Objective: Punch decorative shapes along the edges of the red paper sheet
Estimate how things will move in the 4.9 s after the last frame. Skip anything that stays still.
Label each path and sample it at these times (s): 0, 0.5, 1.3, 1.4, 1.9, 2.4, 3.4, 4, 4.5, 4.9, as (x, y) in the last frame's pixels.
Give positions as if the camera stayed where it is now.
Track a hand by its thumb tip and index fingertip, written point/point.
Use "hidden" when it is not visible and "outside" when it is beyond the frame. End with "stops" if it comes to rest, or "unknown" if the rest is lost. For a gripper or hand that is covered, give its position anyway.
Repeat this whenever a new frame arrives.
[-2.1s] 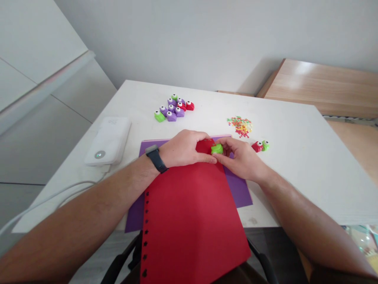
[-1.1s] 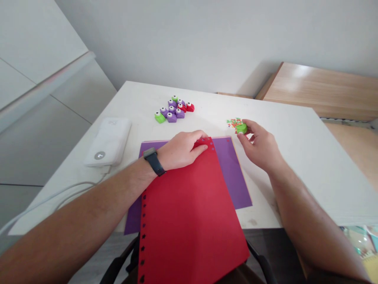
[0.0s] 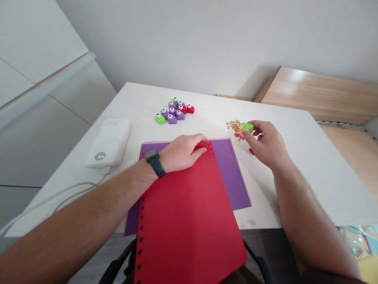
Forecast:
green craft punch: (248, 128) (247, 145) hidden hidden hidden hidden (252, 145) stops
red craft punch: (190, 109) (190, 109) (190, 109) (190, 109) (190, 109) (207, 115) (219, 153) stops
right hand: (244, 132)/(246, 126) (246, 147)/(245, 144) (241, 135)/(239, 133) (233, 134)/(230, 132) (195, 112)/(197, 107) (207, 119)/(210, 113) (217, 157)/(220, 149) (218, 158)/(220, 152) stops

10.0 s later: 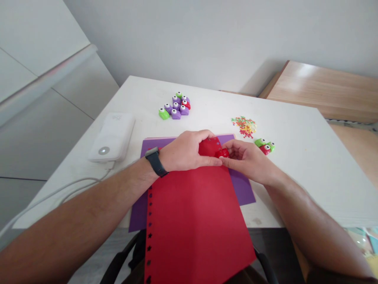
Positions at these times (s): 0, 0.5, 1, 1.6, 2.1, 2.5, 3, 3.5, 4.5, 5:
red craft punch: (223, 154) (220, 156) (219, 155) (220, 155) (223, 152) (224, 150) (225, 150) (226, 150) (229, 144) (236, 138)
left hand: (222, 162)/(217, 144) (222, 168)/(220, 147) (221, 168)/(220, 151) (221, 167)/(219, 148) (211, 145)/(213, 142) stops
right hand: (219, 159)/(220, 155) (218, 162)/(218, 157) (217, 163)/(217, 158) (218, 161)/(217, 156) (221, 158)/(219, 152) (222, 157)/(219, 149) (222, 157)/(218, 150) (224, 156)/(220, 150) (226, 149)/(224, 144) (235, 141)/(232, 136)

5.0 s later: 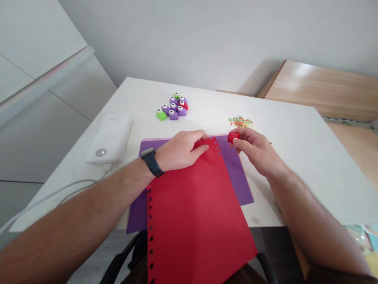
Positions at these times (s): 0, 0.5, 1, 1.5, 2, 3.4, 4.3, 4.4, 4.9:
red craft punch: (233, 138) (235, 152) (235, 152) (235, 154) (235, 155) (234, 157) (235, 152) (238, 150) (256, 129)
left hand: (209, 147)/(210, 145) (210, 148)/(211, 147) (210, 152)/(210, 149) (211, 153)/(210, 150) (213, 156)/(214, 159) (212, 158)/(216, 162) (214, 155)/(216, 160) (214, 155)/(215, 158) (212, 152)/(216, 142)
right hand: (232, 141)/(230, 136) (231, 144)/(229, 149) (224, 155)/(222, 157) (224, 155)/(223, 161) (222, 157)/(221, 163) (221, 159)/(221, 164) (223, 154)/(224, 160) (226, 149)/(227, 155) (251, 126)/(248, 125)

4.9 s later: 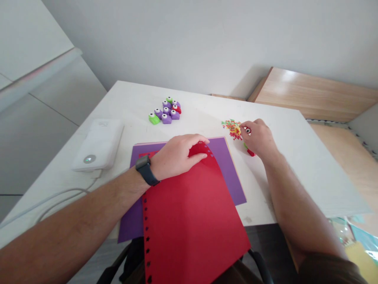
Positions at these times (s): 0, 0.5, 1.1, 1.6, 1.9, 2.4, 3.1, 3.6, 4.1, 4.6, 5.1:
red paper sheet: (190, 211) (189, 210) (190, 209) (190, 210) (190, 210) (189, 210) (188, 211) (189, 212) (186, 217) (192, 222) (190, 220)
red craft punch: (247, 131) (227, 141) (218, 151) (216, 154) (214, 156) (214, 157) (214, 158) (213, 158) (210, 161) stops
left hand: (206, 154)/(209, 145) (201, 142)/(201, 143) (199, 141)/(199, 143) (199, 141)/(200, 143) (200, 140)/(200, 143) (201, 142)/(200, 144) (200, 142)/(200, 145) (208, 160)/(201, 134) (212, 172)/(209, 144) (212, 173)/(210, 160) (212, 171)/(208, 162)
right hand: (243, 129)/(240, 127) (226, 142)/(221, 132) (216, 155)/(214, 148) (213, 158)/(212, 152) (211, 161)/(210, 152) (210, 163)/(209, 155) (209, 163)/(218, 154) (208, 163)/(224, 157) (208, 167)/(224, 160) stops

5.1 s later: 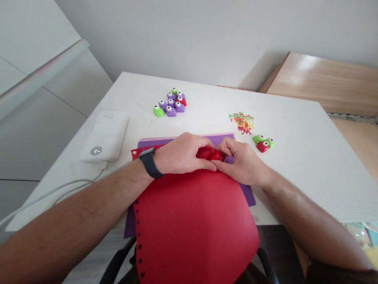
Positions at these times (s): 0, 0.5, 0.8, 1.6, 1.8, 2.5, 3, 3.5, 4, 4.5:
red paper sheet: (194, 215) (193, 214) (193, 214) (194, 208) (194, 207) (192, 205) (192, 205) (193, 205) stops
red craft punch: (216, 155) (216, 155) (216, 154) (224, 144) (226, 141) (239, 130) (253, 128) (230, 142) (225, 149) (225, 150)
left hand: (217, 167)/(214, 157) (217, 166)/(211, 157) (217, 166)/(213, 154) (206, 147)/(210, 137) (205, 146)/(210, 136) (207, 148)/(210, 138) (207, 148)/(210, 139) (204, 142)/(209, 138) (204, 138)/(207, 137) (203, 138)/(206, 135)
right hand: (215, 162)/(232, 157) (215, 160)/(230, 158) (216, 160)/(231, 157) (221, 149)/(229, 145) (226, 141)/(233, 139) (243, 127)/(238, 125) (251, 123)/(247, 122) (227, 144)/(227, 135) (221, 154)/(219, 142) (221, 154)/(218, 142)

